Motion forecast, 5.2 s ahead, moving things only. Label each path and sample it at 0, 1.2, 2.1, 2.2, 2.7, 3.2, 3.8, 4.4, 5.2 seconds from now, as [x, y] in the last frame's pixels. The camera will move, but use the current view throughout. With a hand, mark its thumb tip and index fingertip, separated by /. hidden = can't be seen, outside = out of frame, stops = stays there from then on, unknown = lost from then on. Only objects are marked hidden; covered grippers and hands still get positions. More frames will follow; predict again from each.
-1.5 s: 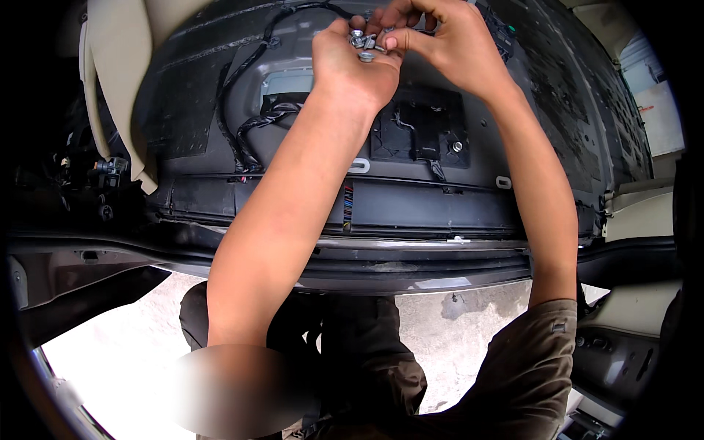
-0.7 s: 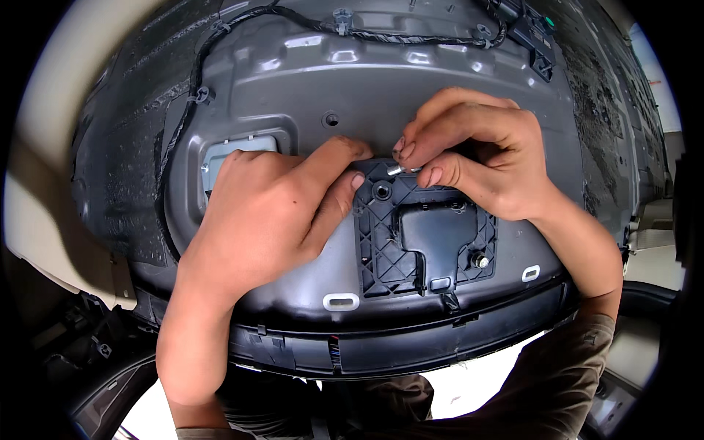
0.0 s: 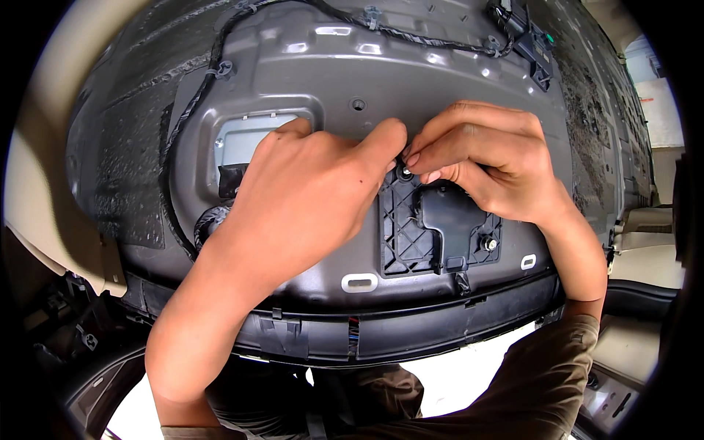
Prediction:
left hand: [371, 165]/[371, 160] [367, 148]/[366, 135] [371, 144]/[366, 132] [363, 142]/[360, 131] [370, 135]/[364, 124] [371, 136]/[369, 123] [368, 136]/[365, 125] [360, 135]/[356, 125] [368, 136]/[365, 123]
right hand: [424, 176]/[422, 165] [382, 167]/[430, 143] [395, 157]/[418, 145] [374, 163]/[421, 151] [401, 152]/[426, 145] [396, 147]/[429, 149] [394, 156]/[438, 154] [404, 155]/[440, 153] [394, 159]/[414, 140]

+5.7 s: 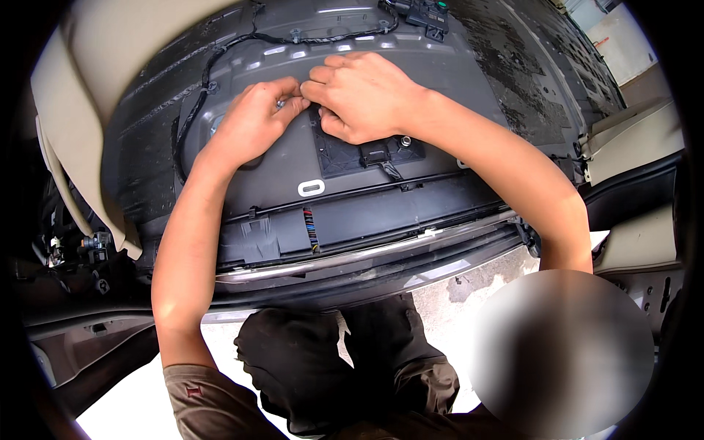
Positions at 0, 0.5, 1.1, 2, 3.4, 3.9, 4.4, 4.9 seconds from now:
handful of silver bolts and nuts: [280, 103] [272, 105] [270, 106] [265, 108] [269, 108] [271, 108] [267, 108] [264, 106]
right hand: [320, 114]/[326, 96] [312, 112]/[328, 99] [316, 111]/[324, 100] [322, 118]/[342, 109] [315, 113]/[335, 106] [318, 116]/[337, 109] [320, 116]/[333, 109] [312, 116]/[332, 103]

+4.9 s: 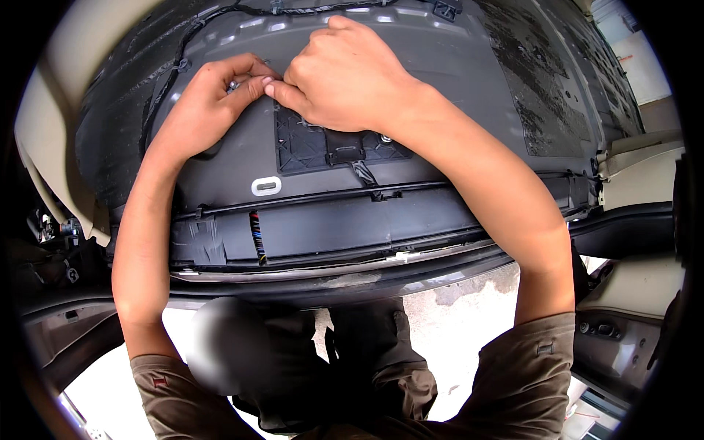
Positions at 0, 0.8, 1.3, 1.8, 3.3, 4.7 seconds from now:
handful of silver bolts and nuts: [233, 86] [232, 87] [256, 80] hidden hidden hidden
left hand: [270, 81]/[268, 83] [270, 82]/[265, 83] [280, 79]/[277, 77] [281, 77]/[281, 74] [262, 76]/[271, 74] [263, 84]/[266, 78]
right hand: [288, 97]/[314, 83] [287, 98]/[290, 73] [313, 74]/[323, 65] [306, 75]/[324, 70] [294, 75]/[325, 71] [306, 67]/[330, 61]

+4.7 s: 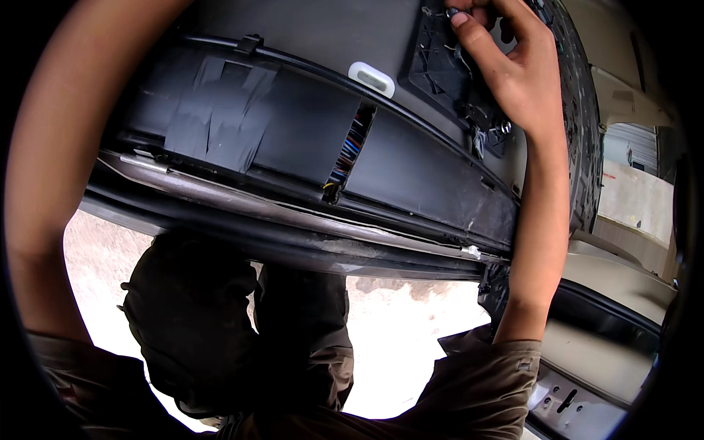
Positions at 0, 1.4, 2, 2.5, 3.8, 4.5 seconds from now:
silver bolt: [452, 12] hidden hidden hidden [486, 23] [486, 23]
left hand: outside outside outside outside outside [426, 4]/[427, 3]
right hand: [467, 7]/[489, 25] outside/[469, 13] outside/[480, 20] [469, 16]/[480, 25] [513, 135]/[520, 129] [497, 130]/[505, 120]

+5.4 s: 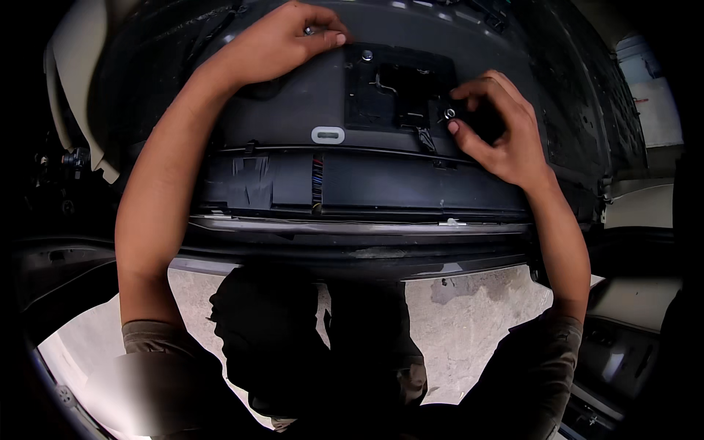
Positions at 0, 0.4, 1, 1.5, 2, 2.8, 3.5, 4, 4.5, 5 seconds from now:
silver bolt: [450, 113] [440, 119] [431, 117] hidden hidden [440, 120] hidden hidden hidden hidden
left hand: [341, 41]/[340, 39] [335, 42]/[330, 43] [336, 41]/[331, 42] [342, 42]/[336, 45] [343, 43]/[335, 49] [385, 108]/[405, 104] [384, 112]/[404, 108] [388, 116]/[408, 110] [385, 113]/[408, 110] [384, 113]/[407, 107]
right hand: [455, 123]/[461, 109] [436, 122]/[454, 117] [439, 119]/[462, 119] [436, 117]/[454, 111] [450, 128]/[469, 125] [446, 124]/[462, 118] [448, 113]/[475, 123] [456, 116]/[471, 116] [454, 123]/[469, 119] [447, 110]/[463, 109]

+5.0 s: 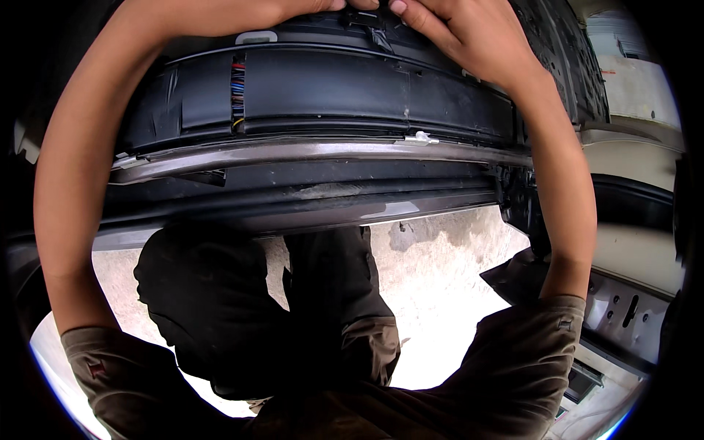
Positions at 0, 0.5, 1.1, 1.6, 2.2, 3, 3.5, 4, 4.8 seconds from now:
handful of silver bolts and nuts: hidden hidden hidden hidden hidden [306, 145] [463, 13] hidden hidden
left hand: [343, 9]/[371, 8] [342, 10]/[370, 10] [327, 20]/[366, 21] [329, 22]/[363, 17] outside [280, 89]/[311, 92] outside unknown
right hand: [418, 19]/[437, 21] [421, 16]/[430, 12] [404, 32]/[417, 32] [397, 27]/[413, 24] [396, 21]/[420, 38] [431, 32]/[447, 26] [418, 40]/[438, 31] outside unknown

